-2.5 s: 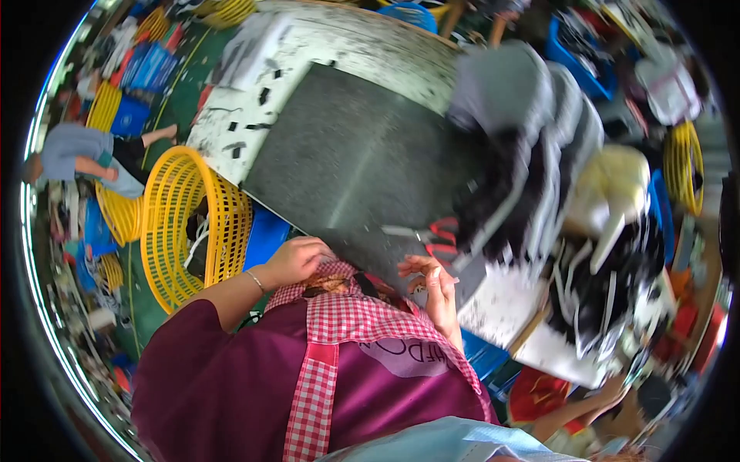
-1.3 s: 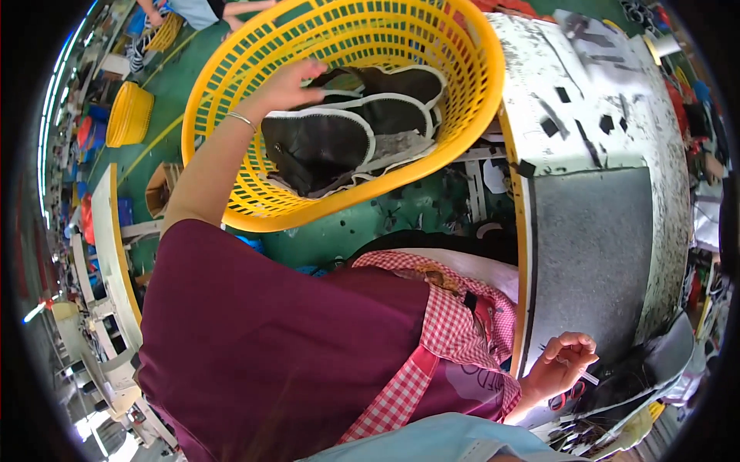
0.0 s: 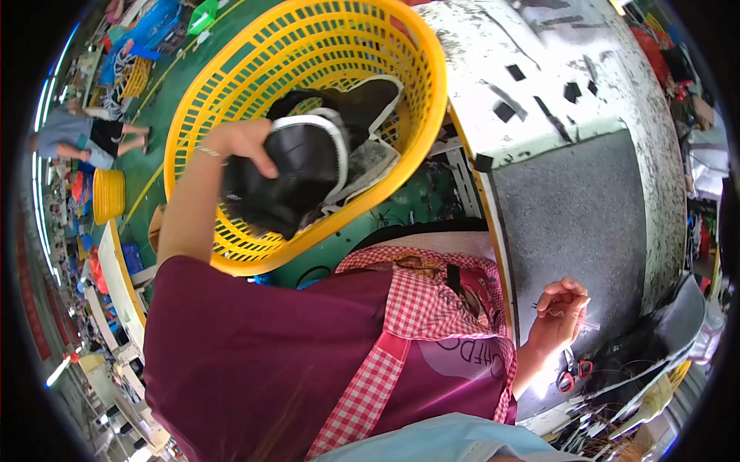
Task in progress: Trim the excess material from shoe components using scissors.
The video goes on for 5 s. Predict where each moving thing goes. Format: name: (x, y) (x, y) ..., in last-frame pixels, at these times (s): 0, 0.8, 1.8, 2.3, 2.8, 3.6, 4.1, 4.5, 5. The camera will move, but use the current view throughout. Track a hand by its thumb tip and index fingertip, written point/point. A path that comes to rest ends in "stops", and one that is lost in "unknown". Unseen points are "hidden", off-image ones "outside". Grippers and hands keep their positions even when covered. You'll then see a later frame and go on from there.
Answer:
blue-tipped marking pen: (567, 318) (590, 309) (608, 312) (596, 256) (578, 228) (571, 351) (567, 319) (584, 367) (600, 349)
bundle of fur-lined boot uppers: (291, 173) (542, 245) (526, 202) (528, 202) (526, 199) (634, 153) (653, 338) (650, 357) (644, 384)
left hand: (267, 179)/(282, 158) (557, 210)/(572, 227) (544, 177)/(550, 170) (547, 198)/(555, 184) (546, 203)/(554, 190) (668, 146)/(665, 168) (671, 372)/(663, 385) unknown
right hand: (588, 300)/(566, 281) (587, 297)/(594, 282) (632, 311)/(616, 280) (601, 238)/(594, 245) (593, 221)/(582, 227) (577, 337)/(590, 334) (574, 310)/(591, 310) (591, 357)/(597, 344) (604, 357)/(611, 332)

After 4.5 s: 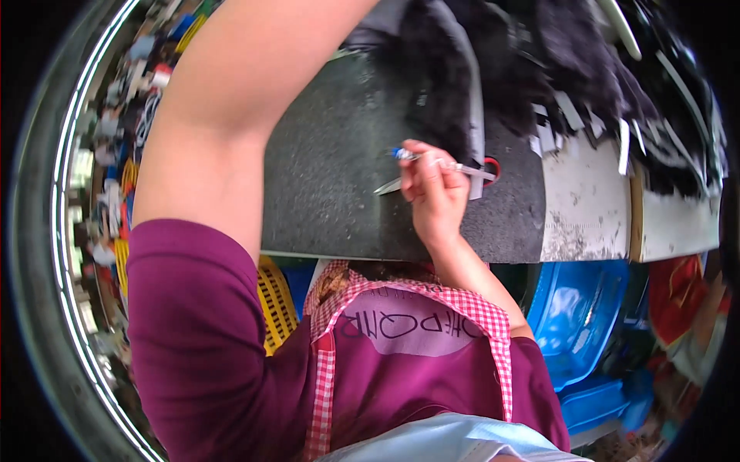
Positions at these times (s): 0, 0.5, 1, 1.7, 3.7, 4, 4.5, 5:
blue-tipped marking pen: (443, 164) (366, 170) (316, 188) (321, 185) (316, 165) (350, 124) (318, 186) (351, 160)
bundle of fur-lined boot uppers: (513, 16) (447, 79) stops
bundle of fur-lined boot uppers: hidden hidden (293, 306) (298, 311) (194, 232) (335, 191) (320, 194) (315, 193)
right hand: (419, 159)/(404, 151) (392, 155)/(360, 150) (324, 169)/(317, 170) (332, 164)/(325, 168) (322, 150)/(311, 146) (360, 115)/(345, 105) (319, 201)/(311, 180) (337, 161)/(337, 161)

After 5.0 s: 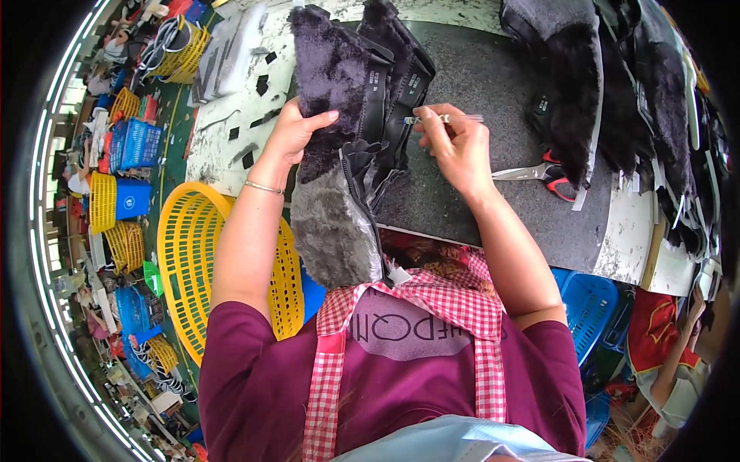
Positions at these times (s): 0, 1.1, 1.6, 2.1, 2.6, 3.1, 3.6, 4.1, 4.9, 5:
blue-tipped marking pen: (444, 119) (449, 122) (622, 197) (611, 205) (611, 205) (611, 205) (611, 205) (611, 205) (611, 205) hidden
bundle of fur-lined boot uppers: (353, 144) (352, 140) (347, 141) (368, 129) (393, 106) (483, 33) (483, 35) (499, 37) (511, 41) (517, 39)
stack of grey and black furry uppers: (572, 81) (572, 81) (572, 81) (572, 81) (572, 81) (572, 81) (572, 81) (572, 81) (605, 119) (605, 129)
left hand: (337, 115)/(335, 96) (324, 118)/(326, 101) (317, 131)/(323, 116) (354, 135)/(341, 91) (369, 110)/(371, 61) outside (478, 3)/outside (459, 114)/(506, 67) (537, 91)/(590, 81) (542, 89)/(594, 75)
right hand: (423, 114)/(417, 115) (435, 118)/(432, 121) (625, 202)/(626, 216) (469, 161)/(468, 139) (397, 164)/(422, 153) (423, 140)/(426, 115) (548, 206)/(563, 194) (528, 183)/(547, 157) (607, 148)/(603, 143) (617, 133)/(610, 126)

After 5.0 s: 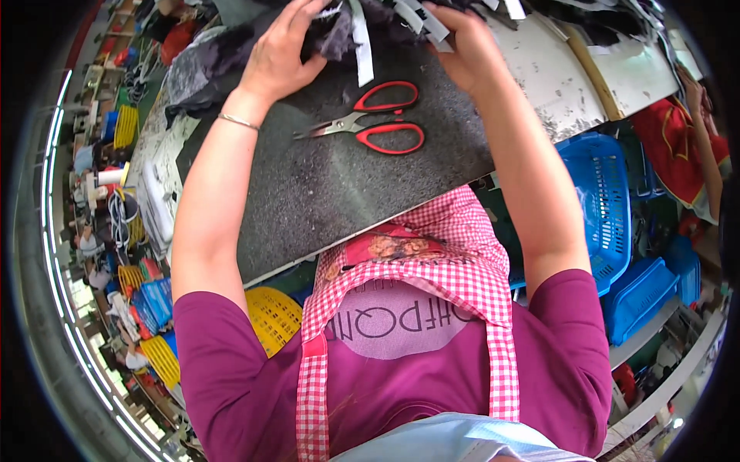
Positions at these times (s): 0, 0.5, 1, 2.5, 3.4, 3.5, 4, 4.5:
red-handled scissors: (349, 122) (349, 122) (349, 122) (349, 122) (404, 194) (411, 202) (392, 223) (348, 205)
bundle of fur-lined boot uppers: (245, 55) (210, 83) (209, 84) (232, 62) (272, 66) stops
stack of grey and black furry uppers: (387, 17) (362, 35) hidden outside stops
single grey and purple furry boot upper: hidden hidden hidden (233, 69) (208, 124) (243, 161) (261, 167) (258, 158)
left hand: (315, 53)/outside (285, 36)/outside (333, 4)/outside (321, 63)/(275, 5) (219, 156)/(216, 127) (272, 212)/(285, 182) (304, 242)/(316, 217) (313, 204)/(329, 200)
right hand: (422, 1)/(420, 2) (427, 24)/(413, 19) outside (385, 82)/(378, 58) (431, 222)/(434, 185) (435, 232)/(434, 193) (414, 251)/(430, 197) (416, 216)/(392, 174)

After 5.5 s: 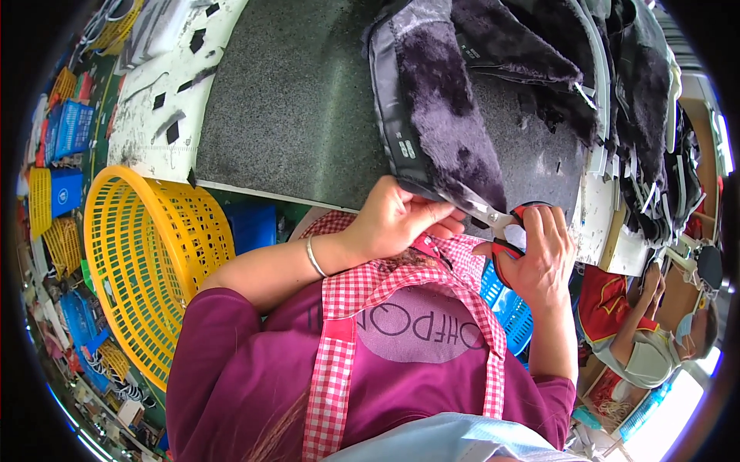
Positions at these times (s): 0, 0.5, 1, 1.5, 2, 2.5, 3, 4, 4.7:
red-handled scissors: (495, 219) (485, 221) (483, 219) (477, 225) (500, 244) (526, 248) (527, 246) (535, 251) (532, 245)
single grey and purple furry boot upper: (434, 92) (436, 101) (438, 103) (439, 104) (425, 110) (438, 113) (435, 112) (433, 110) (429, 109)
left hand: (449, 205)/(459, 205) (426, 202)/(434, 193) (424, 204)/(434, 201) (417, 221)/(413, 214) (464, 219)/(471, 210) (497, 218)/(495, 213) (498, 222)/(495, 216) (513, 224)/(505, 220) (512, 225)/(506, 220)
right hand: (495, 246)/(521, 218) (492, 243)/(509, 215) (488, 237)/(507, 210) (490, 244)/(505, 221) (498, 266)/(524, 244) (517, 280)/(542, 249) (523, 280)/(544, 247) (531, 286)/(554, 254) (529, 281)/(554, 256)

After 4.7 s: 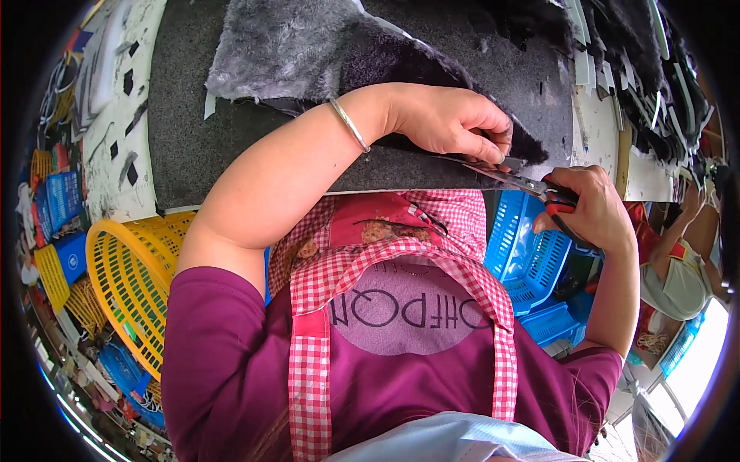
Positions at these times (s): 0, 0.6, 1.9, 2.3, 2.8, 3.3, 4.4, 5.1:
red-handled scissors: (530, 185) (518, 169) (463, 145) (472, 156) (466, 146) (433, 147) (368, 186) (368, 170)
single grey and purple furry boot upper: (358, 60) (359, 61) (378, 41) (411, 111) (378, 118) (363, 111) (312, 125) (291, 113)
left hand: (498, 167)/(491, 161) (514, 148)/(505, 150) (420, 118)/(415, 100) (386, 144)/(393, 130) (406, 132)/(417, 127) (407, 106)/(416, 106) (272, 190)/(287, 169) (251, 183)/(240, 158)
right hand: (535, 228)/(559, 194) (526, 207)/(547, 170) (480, 172)/(502, 143) (491, 188)/(508, 151) (493, 175)/(505, 137) (455, 175)/(464, 132) (395, 208)/(402, 170) (383, 196)/(397, 153)

